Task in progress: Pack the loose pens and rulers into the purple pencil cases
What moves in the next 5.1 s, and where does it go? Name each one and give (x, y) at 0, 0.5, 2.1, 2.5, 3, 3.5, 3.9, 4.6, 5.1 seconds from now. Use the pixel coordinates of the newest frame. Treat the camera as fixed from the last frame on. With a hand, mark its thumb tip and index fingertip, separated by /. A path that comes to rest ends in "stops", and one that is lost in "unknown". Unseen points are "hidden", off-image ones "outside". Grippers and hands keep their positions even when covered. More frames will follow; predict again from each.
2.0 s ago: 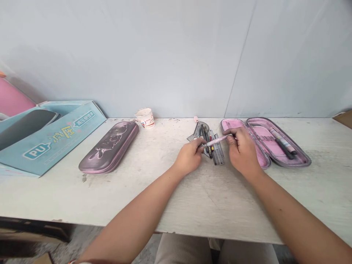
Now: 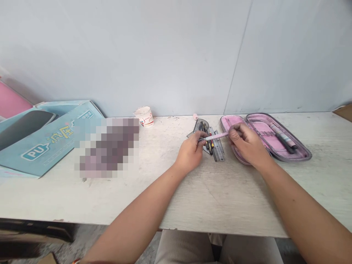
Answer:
pink and white pen: (217, 136) (217, 137) (220, 118) (209, 123) (229, 134) (224, 146) (252, 121) hidden hidden
left hand: (203, 142)/(207, 138) (203, 142)/(208, 138) (204, 134)/(204, 123) (212, 136)/(212, 144) (219, 148)/(213, 153) (227, 150)/(222, 166) (249, 134)/(248, 140) (267, 139)/(264, 138) (197, 128)/(192, 127)
right hand: (227, 133)/(230, 137) (225, 135)/(225, 138) (239, 128)/(233, 134) (227, 139)/(231, 135) (243, 124)/(250, 118) (228, 133)/(218, 135) (257, 121)/(249, 129) (277, 131)/(277, 132) (261, 135)/(257, 134)

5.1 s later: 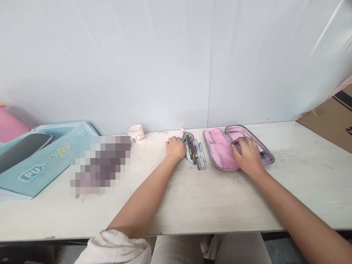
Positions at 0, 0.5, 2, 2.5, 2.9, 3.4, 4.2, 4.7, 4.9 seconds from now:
red pencil: (195, 151) (195, 151) (195, 151) (197, 153) (199, 158) (211, 151) (211, 147) (209, 152) (204, 155)
small pink pencil sharpener: (182, 131) (182, 131) (182, 131) (182, 131) (182, 131) (182, 132) (181, 140) (189, 152) (191, 156)
left hand: (184, 143)/(180, 142) (220, 143)/(224, 149) (192, 162)/(192, 152) (190, 159)/(190, 150) (191, 154)/(192, 158) (185, 134)/(186, 140) (189, 141)/(186, 137) (197, 155)/(195, 145) (198, 159)/(196, 153)
right hand: (235, 146)/(233, 145) (221, 140)/(221, 142) (208, 157)/(210, 155) (198, 154)/(203, 153) (204, 162)/(203, 160) (213, 153)/(213, 155) (212, 150)/(213, 152) (211, 154)/(211, 155) (209, 157)/(208, 157)

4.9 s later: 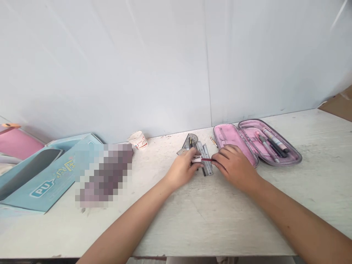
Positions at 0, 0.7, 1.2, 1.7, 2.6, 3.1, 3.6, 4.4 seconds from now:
red pencil: (209, 160) (207, 166) (209, 168) (209, 167) (204, 171) (199, 160) (205, 160) (204, 156)
small pink pencil sharpener: (197, 158) (203, 164) (204, 164) (205, 163) (204, 164) (195, 158) (192, 156) (192, 157)
left hand: (202, 164)/(200, 158) (200, 168)/(202, 167) (205, 171)/(206, 167) (207, 167)/(206, 166) (201, 171)/(202, 168) (195, 162)/(194, 161) (194, 158)/(193, 158) (192, 158)/(194, 157)
right hand: (214, 162)/(214, 162) (211, 170)/(212, 171) (210, 164)/(215, 176) (214, 169)/(218, 176) (204, 168)/(212, 179) (207, 164)/(205, 166) (208, 162)/(210, 164) (210, 160)/(201, 147)

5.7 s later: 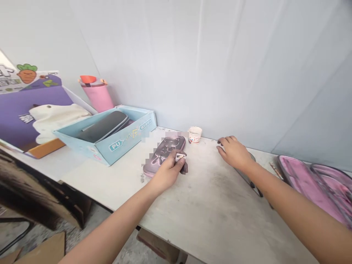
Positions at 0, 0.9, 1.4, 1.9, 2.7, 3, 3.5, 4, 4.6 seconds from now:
small pink pencil sharpener: (180, 157) hidden hidden (194, 140) (350, 165) (340, 162) (338, 166) (336, 170) (336, 170)
white paper cup with red print: (195, 135) (195, 150) (200, 147) (207, 141) (208, 134) stops
short tan pencil: (276, 171) (276, 171) (276, 171) (276, 171) hidden hidden hidden (271, 160) outside
left hand: (186, 158)/(187, 158) (190, 138)/(194, 130) (191, 143)/(192, 138) (197, 144)/(199, 142) (340, 167)/(340, 160) (324, 162)/(325, 157) (271, 149)/(270, 147) (275, 167)/(273, 167) outside
right hand: (220, 147)/(220, 143) (199, 151)/(199, 148) (204, 150)/(204, 148) (213, 141)/(211, 136) outside/(350, 165) (349, 166)/(342, 162) (290, 157)/(285, 154) (277, 165)/(277, 164) outside

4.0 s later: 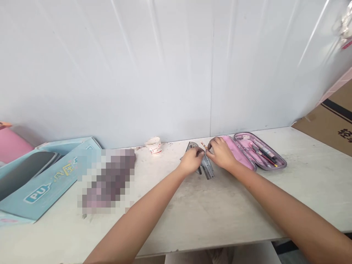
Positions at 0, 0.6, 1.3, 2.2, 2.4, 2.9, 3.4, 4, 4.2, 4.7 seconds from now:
short tan pencil: (206, 147) (272, 140) hidden hidden hidden hidden hidden hidden hidden hidden
slim black pen: (198, 157) (198, 157) (198, 157) (204, 164) (203, 163) (205, 167) (213, 161) (213, 151) (216, 154) (218, 160)
left hand: (204, 152)/(205, 153) (261, 156)/(257, 159) (264, 150)/(262, 149) (193, 176)/(197, 166) (191, 176)/(194, 169) (193, 172)/(196, 163) (207, 166)/(197, 169) (210, 152)/(205, 158) (211, 155)/(204, 162) (214, 159)/(213, 161)
right hand: (207, 150)/(209, 149) (272, 145)/(272, 146) (276, 150)/(275, 151) (201, 163)/(205, 160) (199, 164)/(205, 160) (218, 166)/(217, 165) (223, 158)/(220, 159) (227, 153)/(224, 152) (228, 158)/(224, 159) (228, 165)/(227, 163)

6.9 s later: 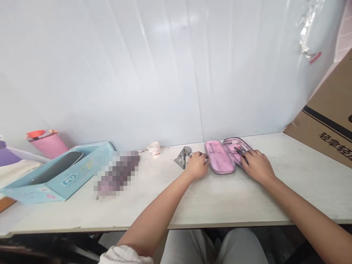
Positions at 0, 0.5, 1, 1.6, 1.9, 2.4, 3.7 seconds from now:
black pen with yellow band: (184, 157) (183, 159) (182, 156) (242, 145) (243, 149) (245, 155) (245, 155)
left hand: (208, 161)/(208, 158) (178, 171)/(180, 166) (180, 172)/(185, 159) (238, 160)/(242, 148) (241, 155)/(242, 151) (221, 163)/(223, 157) (173, 166)/(174, 157)
right hand: (241, 157)/(242, 158) (182, 165)/(187, 163) (185, 167)/(188, 165) (246, 152)/(249, 153) (245, 154)/(246, 154) (252, 157)/(254, 157) (179, 164)/(179, 157)

